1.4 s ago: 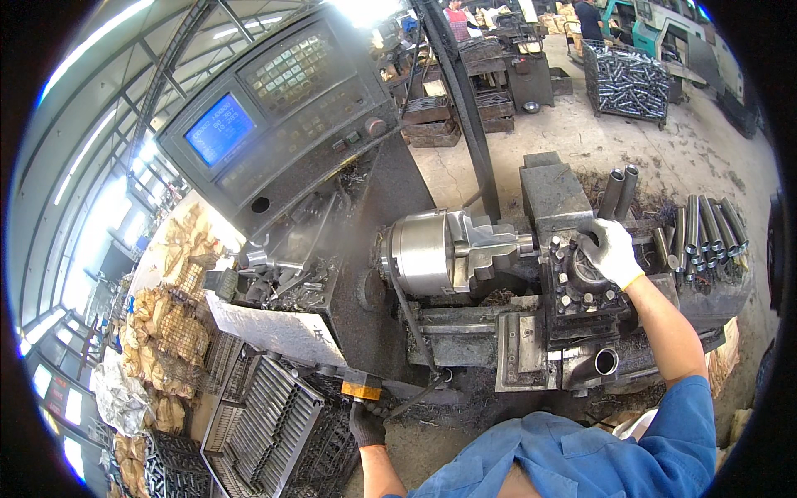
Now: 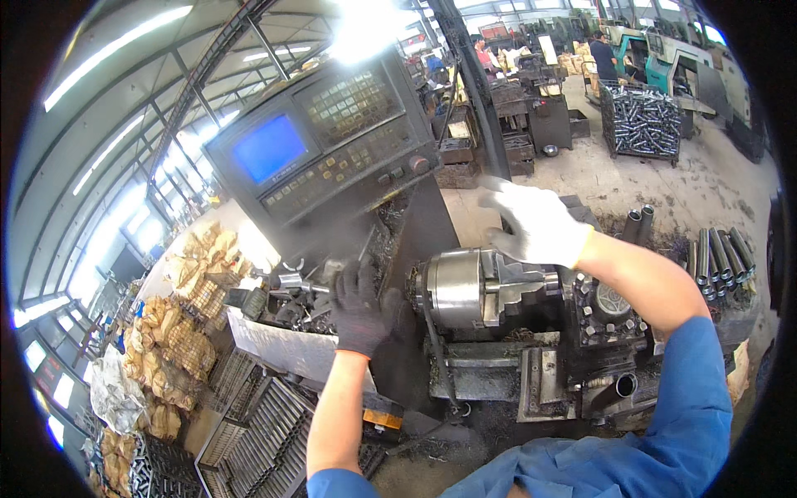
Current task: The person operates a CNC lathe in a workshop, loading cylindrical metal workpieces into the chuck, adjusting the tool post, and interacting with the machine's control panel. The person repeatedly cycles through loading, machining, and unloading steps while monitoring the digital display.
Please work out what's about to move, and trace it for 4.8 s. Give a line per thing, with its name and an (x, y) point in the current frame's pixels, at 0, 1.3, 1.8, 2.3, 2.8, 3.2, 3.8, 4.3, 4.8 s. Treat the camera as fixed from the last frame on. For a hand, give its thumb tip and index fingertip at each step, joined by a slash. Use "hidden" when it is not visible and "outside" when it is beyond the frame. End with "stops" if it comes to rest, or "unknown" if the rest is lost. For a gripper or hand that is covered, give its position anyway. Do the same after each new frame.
right hand: (491, 234)/(487, 203) (351, 167)/(355, 158) (354, 172)/(356, 164) (353, 169)/(356, 161) (357, 147)/(363, 137) (351, 139)/(359, 126) (379, 145)/(385, 133) (391, 134)/(396, 125) (390, 139)/(397, 127)

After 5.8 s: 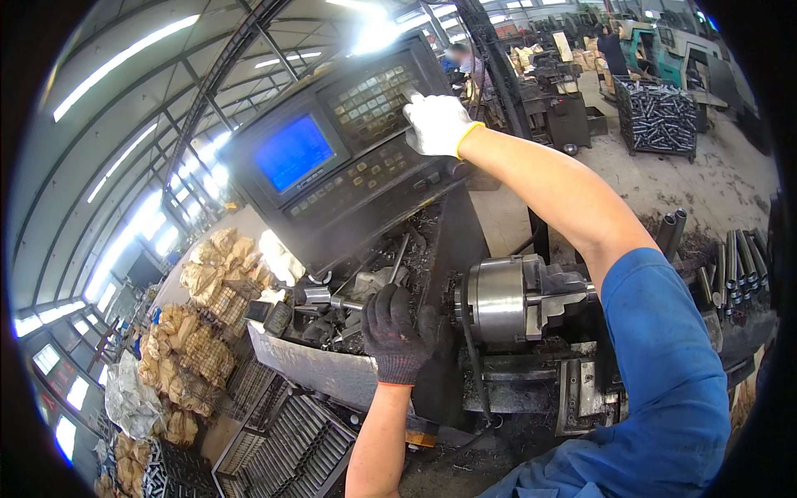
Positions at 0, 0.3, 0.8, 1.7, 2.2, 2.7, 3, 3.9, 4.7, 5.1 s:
right hand: (413, 137)/(419, 123) (412, 135)/(417, 123) (413, 118)/(420, 106) (414, 123)/(421, 112) (405, 136)/(412, 123) (410, 109)/(417, 92) (411, 112)/(419, 96) (412, 165)/(412, 151) (406, 183)/(407, 172) (401, 188)/(403, 179)

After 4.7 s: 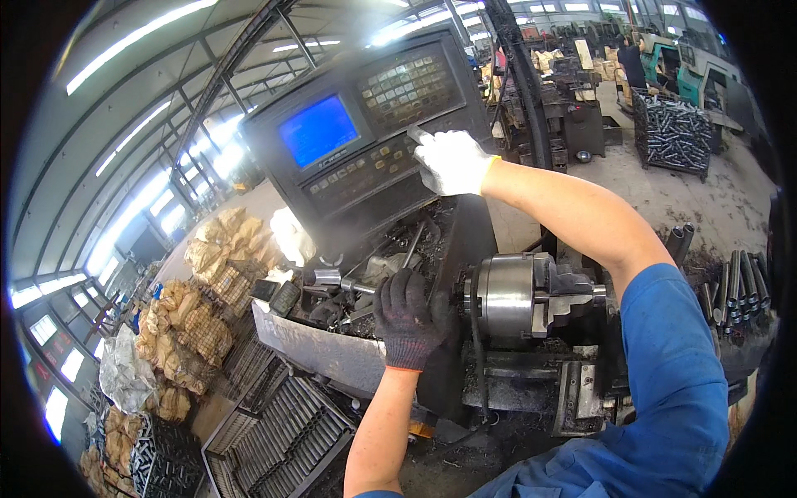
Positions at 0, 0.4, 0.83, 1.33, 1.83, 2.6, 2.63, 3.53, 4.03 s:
right hand: (426, 172)/(428, 161) (421, 176)/(423, 167) (413, 177)/(415, 169) (411, 178)/(414, 171) (414, 177)/(415, 169) (415, 177)/(417, 169) (415, 177)/(417, 169) (417, 174)/(419, 165) (480, 196)/(480, 178)

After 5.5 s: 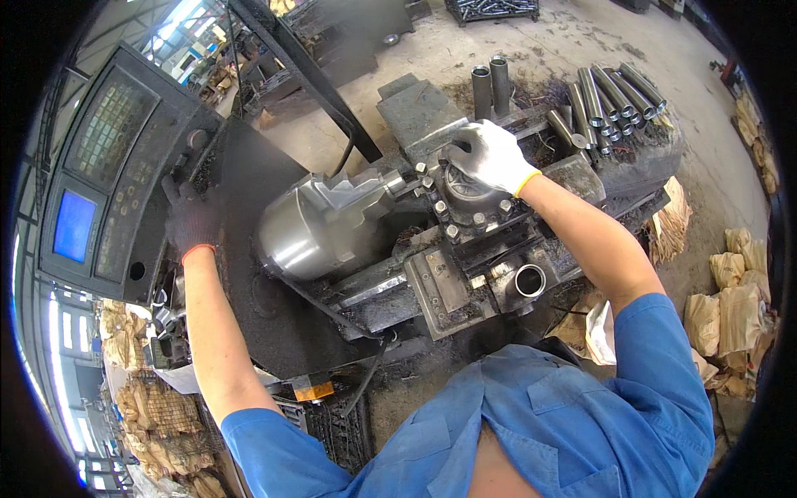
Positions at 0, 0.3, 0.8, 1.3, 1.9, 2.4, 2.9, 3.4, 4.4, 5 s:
left hand: (210, 189)/(186, 185) (210, 189)/(187, 184) (215, 181)/(189, 175) (169, 153)/(153, 152) (181, 155)/(156, 149) (181, 154)/(158, 146) (188, 146)/(158, 153) (183, 153)/(158, 148) (163, 159)/(146, 161) (214, 184)/(190, 182)
right hand: (448, 151)/(455, 144) (450, 150)/(458, 145) (458, 147)/(464, 143) (463, 147)/(467, 144) (468, 144)/(471, 137) (469, 144)/(473, 139) (466, 144)/(472, 140) (469, 143)/(473, 140) (465, 146)/(470, 145) (456, 149)/(460, 143)

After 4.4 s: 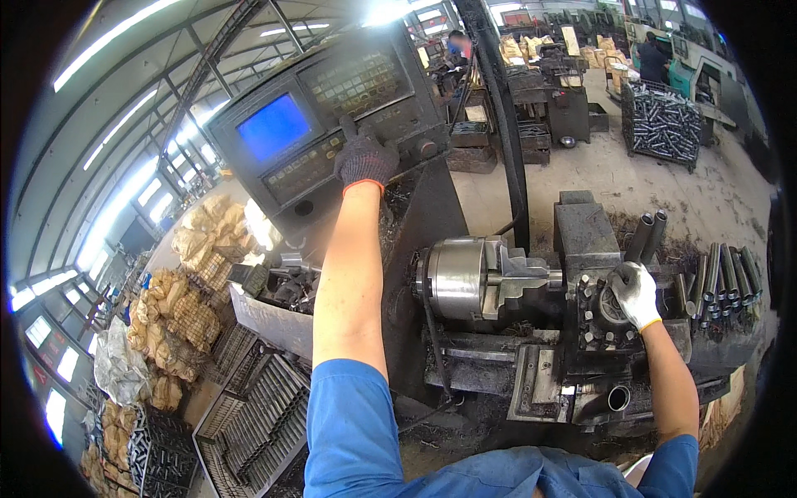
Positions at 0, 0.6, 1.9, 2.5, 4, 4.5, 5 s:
left hand: (388, 141)/(366, 129) (417, 191)/(393, 174) (413, 190)/(391, 178) (414, 194)/(393, 172) (418, 192)/(398, 171) (439, 199)/(419, 179) (452, 238)/(437, 213)
right hand: (614, 276)/(618, 277) (609, 276)/(612, 272) (605, 267)/(609, 267) (601, 266)/(604, 263) stops

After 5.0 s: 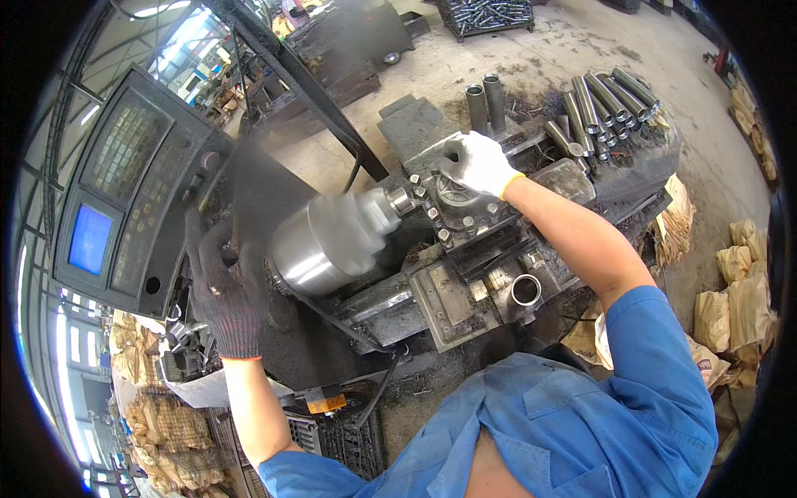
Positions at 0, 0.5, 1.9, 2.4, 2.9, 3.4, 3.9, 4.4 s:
left hand: (249, 241)/(222, 228) (274, 266)/(246, 245) (310, 287)/(287, 261) (320, 293)/(293, 265) (321, 291)/(294, 266) (321, 291)/(289, 263) (311, 285)/(282, 257) (307, 281)/(280, 256)

